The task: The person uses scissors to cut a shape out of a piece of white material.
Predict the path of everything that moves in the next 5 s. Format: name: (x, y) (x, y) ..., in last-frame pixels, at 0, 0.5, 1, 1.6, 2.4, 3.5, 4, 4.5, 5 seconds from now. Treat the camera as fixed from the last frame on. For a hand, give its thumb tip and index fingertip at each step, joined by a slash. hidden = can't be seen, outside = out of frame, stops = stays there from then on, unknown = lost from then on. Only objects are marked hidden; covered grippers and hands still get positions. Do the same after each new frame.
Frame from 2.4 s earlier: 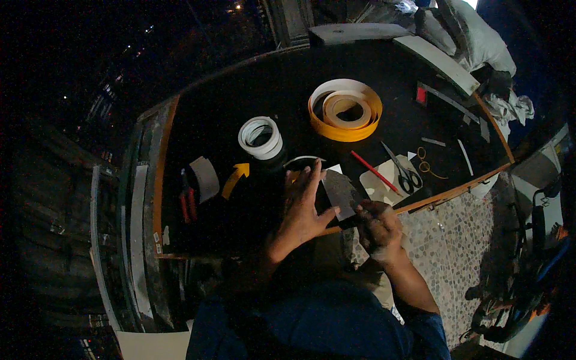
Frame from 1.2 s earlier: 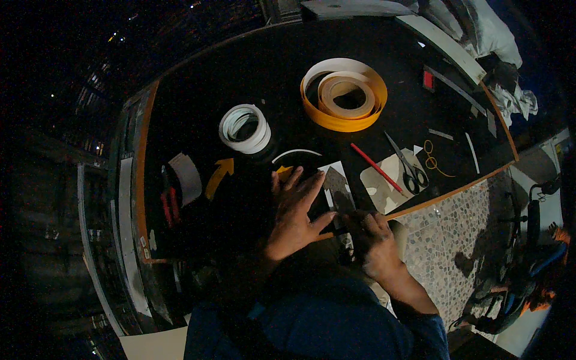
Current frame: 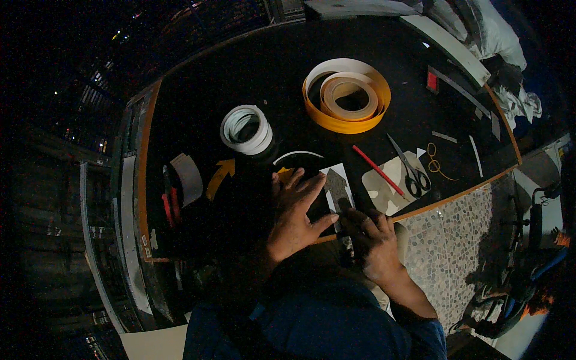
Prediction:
left hand: (333, 218)/(323, 175) (333, 217)/(323, 176) (333, 216)/(322, 172) (332, 216)/(322, 171) (332, 215)/(317, 166) (332, 215)/(317, 167) (332, 214)/(319, 167) (333, 217)/(328, 188) (332, 215)/(326, 190)
right hand: (349, 244)/(346, 223) (349, 247)/(344, 219) (347, 244)/(346, 220) (348, 243)/(346, 221) (352, 245)/(345, 215) (353, 240)/(344, 216) (356, 238)/(344, 216) (359, 235)/(347, 213) (360, 232)/(350, 208)

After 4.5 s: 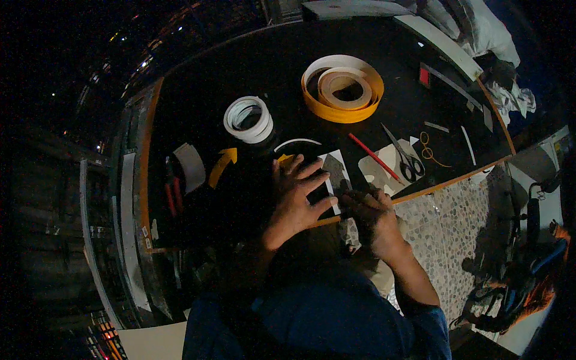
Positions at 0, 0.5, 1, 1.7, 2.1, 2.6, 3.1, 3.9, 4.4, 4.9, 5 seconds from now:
red pencil: (374, 157) (374, 157) (374, 157) (374, 157) (374, 157) (374, 157) (374, 157) (390, 133) (401, 199) (403, 174) (399, 169)
right hand: (358, 220)/(345, 198) (358, 217)/(348, 193) (354, 216)/(345, 204) (355, 218)/(345, 206) (356, 220)/(344, 205) (357, 218)/(345, 207) (357, 221)/(344, 206) (391, 166)/(393, 155) (375, 193)/(376, 184) (375, 179)/(379, 168) (372, 178)/(374, 164)

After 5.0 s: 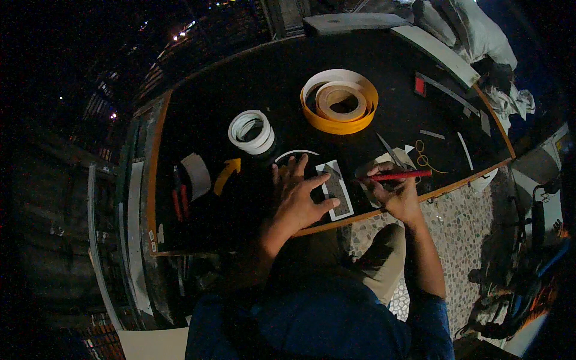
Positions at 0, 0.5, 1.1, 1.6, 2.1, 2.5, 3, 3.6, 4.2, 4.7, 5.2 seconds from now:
red pencil: (393, 176) (383, 172) (376, 171) (377, 175) (380, 173) (378, 174) (379, 173) (377, 186) (383, 233) (349, 238) (351, 239)
right hand: (368, 186)/(370, 173) (360, 186)/(356, 172) (358, 184)/(351, 176) (358, 188)/(352, 178) (360, 187)/(354, 178) (359, 187)/(352, 178) (359, 188)/(355, 178) (356, 190)/(353, 182) (365, 220)/(363, 199) (348, 241)/(351, 207) (347, 237)/(352, 208)

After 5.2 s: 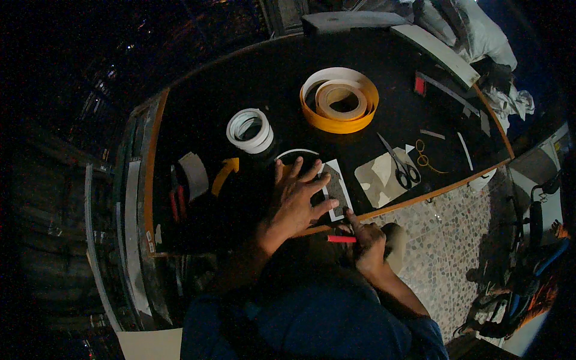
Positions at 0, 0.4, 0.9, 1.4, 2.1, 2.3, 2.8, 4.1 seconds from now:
red pencil: (350, 239) (350, 240) (351, 240) (353, 237) (352, 237) (352, 236) (410, 219) (370, 211)
left hand: (335, 204)/(325, 176) (335, 203)/(324, 177) (335, 203)/(324, 176) (336, 202)/(326, 175) (335, 201)/(322, 162) (334, 202)/(323, 168) (333, 203)/(325, 172) (334, 205)/(326, 175)
right hand: (347, 237)/(351, 209) (345, 237)/(350, 209) (345, 237)/(349, 209) (348, 236)/(349, 209) (347, 236)/(349, 208) (346, 237)/(348, 208) (390, 205)/(378, 192) (353, 207)/(349, 192)

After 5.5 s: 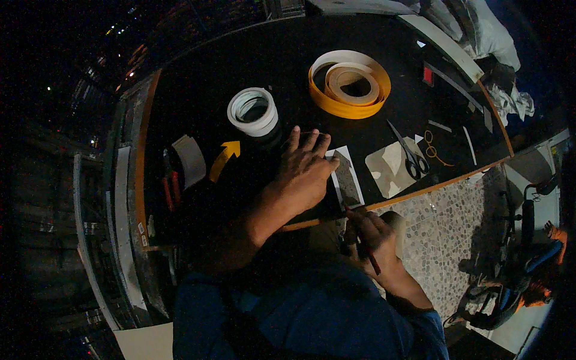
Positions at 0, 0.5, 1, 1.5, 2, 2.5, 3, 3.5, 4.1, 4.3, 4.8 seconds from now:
grey arrow-shaped template: (345, 179) (345, 179) (345, 179) (345, 179) (345, 179) (345, 179) (345, 179) (346, 179) (348, 204) (357, 202) (342, 200)
white rectangular sheet: (345, 179) (345, 179) (345, 179) (345, 179) (345, 179) (345, 179) (345, 179) (348, 180) (350, 205) (359, 204) (344, 203)
red pencil: (363, 240) (354, 217) (358, 216) (368, 209) (360, 203) (402, 233) (379, 210) (376, 211) (381, 225) (394, 232) (389, 229)
left hand: (322, 174)/(334, 159) (320, 175)/(337, 160) (322, 171)/(334, 161) (322, 171)/(336, 160) (322, 171)/(337, 159) (318, 175)/(335, 159) (334, 175)/(332, 159) (341, 184)/(331, 161) (343, 210)/(335, 181) (345, 211)/(320, 165) (332, 213)/(331, 201)
right hand: (350, 236)/(351, 213) (338, 211)/(338, 181) (342, 207)/(342, 182) (351, 196)/(348, 186) (343, 190)/(344, 178) (390, 210)/(384, 223) (358, 202)/(350, 217) (354, 200)/(347, 213) (354, 219)/(356, 231) (362, 224)/(363, 234) (352, 225)/(353, 230)

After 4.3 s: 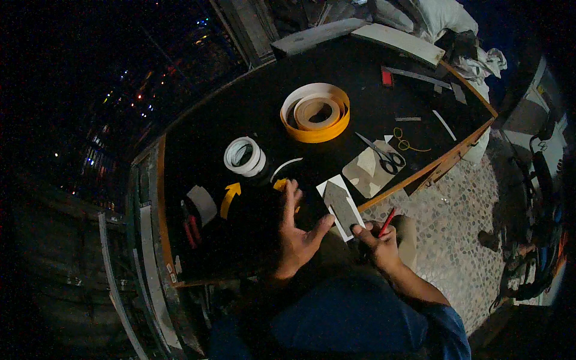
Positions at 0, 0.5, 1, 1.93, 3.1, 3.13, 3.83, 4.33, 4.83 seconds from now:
grey arrow-shaped template: (340, 207) (325, 207) (326, 206) (327, 204) (300, 202) (301, 202) (314, 206) (319, 217) (330, 230)
white rectangular sheet: (340, 208) (325, 208) (326, 207) (327, 206) (299, 203) (301, 202) (313, 207) (319, 218) (328, 230)
red pencil: (384, 226) (377, 224) (374, 222) (376, 222) (326, 170) stops
black-handled scissors: (383, 154) (383, 154) (383, 154) (383, 154) (383, 152) (382, 153) (381, 188) (375, 259) (363, 248)
left hand: (329, 216)/(301, 185) (324, 223)/(322, 214) (325, 211)/(330, 214) (321, 210)/(328, 211) (292, 205)/(298, 203) (294, 204)/(301, 202) (307, 209)/(313, 209) (316, 219)/(316, 222) (326, 230)/(324, 232)
right hand: (354, 227)/(359, 236) (343, 229)/(347, 234) (343, 225)/(346, 232) (343, 227)/(346, 231) (395, 173)/(394, 159) (395, 172)/(395, 160) (393, 220)/(386, 208) (379, 289)/(365, 270) (370, 274)/(351, 244)

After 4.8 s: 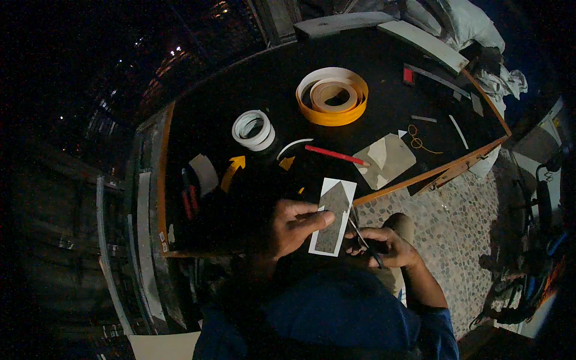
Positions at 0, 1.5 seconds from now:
black-handled scissors: (363, 240) (354, 229)

